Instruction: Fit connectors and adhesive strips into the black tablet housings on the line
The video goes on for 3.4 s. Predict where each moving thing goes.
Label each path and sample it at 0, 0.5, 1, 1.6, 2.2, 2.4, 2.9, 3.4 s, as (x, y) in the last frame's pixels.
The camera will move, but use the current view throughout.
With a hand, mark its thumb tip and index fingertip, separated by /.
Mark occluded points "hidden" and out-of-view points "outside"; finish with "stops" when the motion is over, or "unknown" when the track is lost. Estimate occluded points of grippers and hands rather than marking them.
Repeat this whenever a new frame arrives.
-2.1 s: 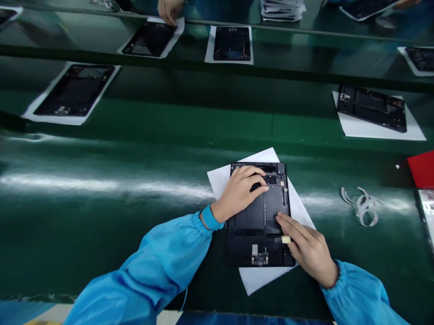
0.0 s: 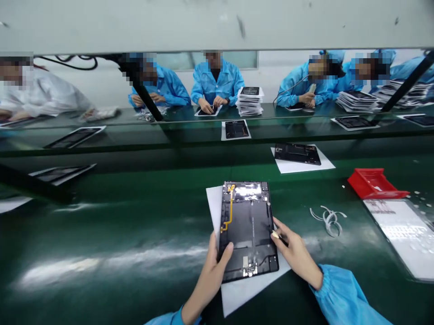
black tablet housing: (248, 229) (232, 204) (215, 165) (205, 165) stops
white foam sheet: (245, 246) (232, 212) (214, 169) (203, 169) stops
black tablet housing: (297, 153) (297, 153) (297, 153) (297, 153) (273, 157) (271, 158) (267, 158) (263, 158)
white foam sheet: (302, 162) (302, 162) (302, 162) (302, 162) (277, 160) (275, 160) (271, 159) (269, 157)
black tweezers with cream band: (279, 237) (283, 221) (281, 223) (267, 177) (266, 169) (266, 170) (255, 172) (254, 174)
left hand: (230, 240)/(222, 225) (220, 200)/(211, 190) (204, 165)/(198, 160) (258, 222)/(265, 213) stops
right hand: (275, 233)/(272, 217) (278, 220)/(273, 212) (280, 222)/(272, 221) (271, 179)/(267, 178) (271, 169)/(266, 168) (264, 172)/(267, 172) (254, 174)/(257, 170) (256, 176)/(256, 173)

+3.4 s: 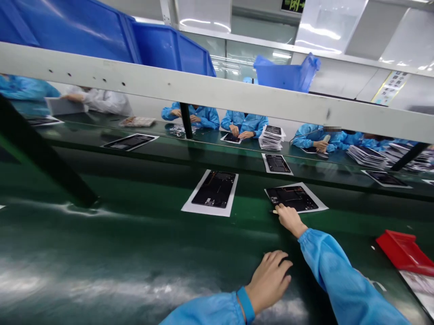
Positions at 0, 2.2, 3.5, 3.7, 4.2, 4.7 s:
black tablet housing: (292, 199) outside outside stops
white foam sheet: (297, 199) outside stops
black tweezers with cream band: (276, 211) (338, 296) (318, 261) (315, 262) (313, 266) (313, 268)
left hand: (290, 279)/(294, 267) outside (284, 273)/(285, 278) (284, 273)/(286, 278) (284, 272)/(287, 258) (283, 271)/(287, 260)
right hand: (279, 214)/(278, 211) (329, 295)/(328, 314) (306, 262)/(305, 264) (301, 263)/(300, 265) (301, 267)/(299, 270) (301, 269)/(300, 273)

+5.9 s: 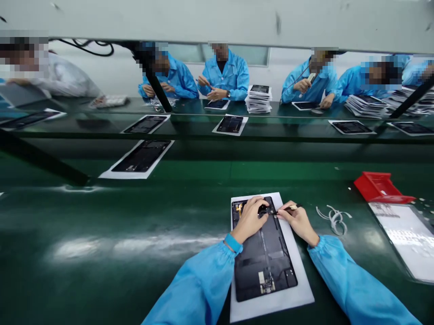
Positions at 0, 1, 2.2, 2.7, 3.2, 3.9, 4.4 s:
black tweezers with cream band: (288, 209) (277, 274) (287, 301) (306, 249) (344, 218) (273, 254) (274, 253)
white adhesive backing strip: hidden hidden (278, 263) (284, 265) (335, 214) hidden hidden
left hand: (265, 214)/(268, 207) (267, 277)/(263, 278) (279, 285)/(285, 281) unknown
right hand: (280, 211)/(281, 211) (274, 262)/(262, 260) (293, 277)/(287, 285) (305, 250)/(301, 259) (344, 218)/(341, 216) (281, 250)/(267, 242) (280, 248)/(268, 241)

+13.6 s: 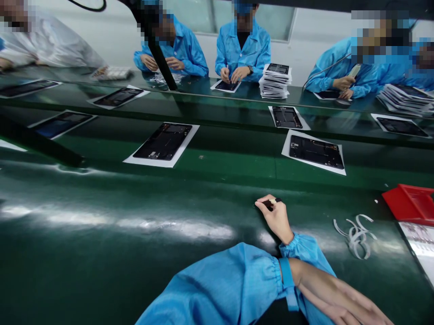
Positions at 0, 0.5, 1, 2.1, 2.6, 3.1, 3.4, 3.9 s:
black tweezers with cream band: (271, 202) (270, 203) (272, 203) (281, 197) (264, 206) stops
right hand: (257, 202)/(257, 204) (257, 201)/(256, 203) (260, 201)/(259, 205) (275, 194)/(265, 201) (261, 208)/(252, 208) (264, 203)/(257, 209) (259, 207)/(254, 211) (262, 204)/(259, 214)

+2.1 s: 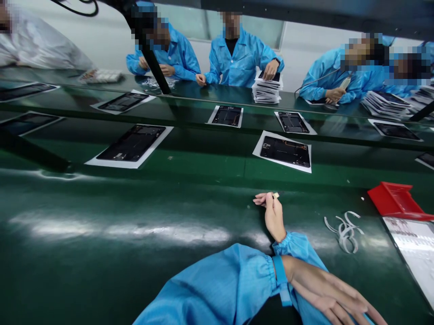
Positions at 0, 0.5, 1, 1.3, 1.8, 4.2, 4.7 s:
black tablet housing: (285, 152) (285, 152) (285, 152) (285, 152) (285, 152) (285, 152) (260, 251)
black tweezers with cream band: (274, 197) (257, 206) (260, 201) (256, 204) (259, 203) (315, 222) (300, 225)
left hand: (351, 307)/outside (362, 324)/outside (359, 321)/outside (358, 323)/outside (358, 318)/outside (267, 320)/outside (271, 221)/(271, 223)
right hand: (268, 194)/(258, 202) (254, 209)/(246, 209) (257, 204)/(251, 209) (253, 208)/(248, 212) (256, 204)/(253, 215) (311, 220)/(296, 230) (282, 224)/(284, 225)

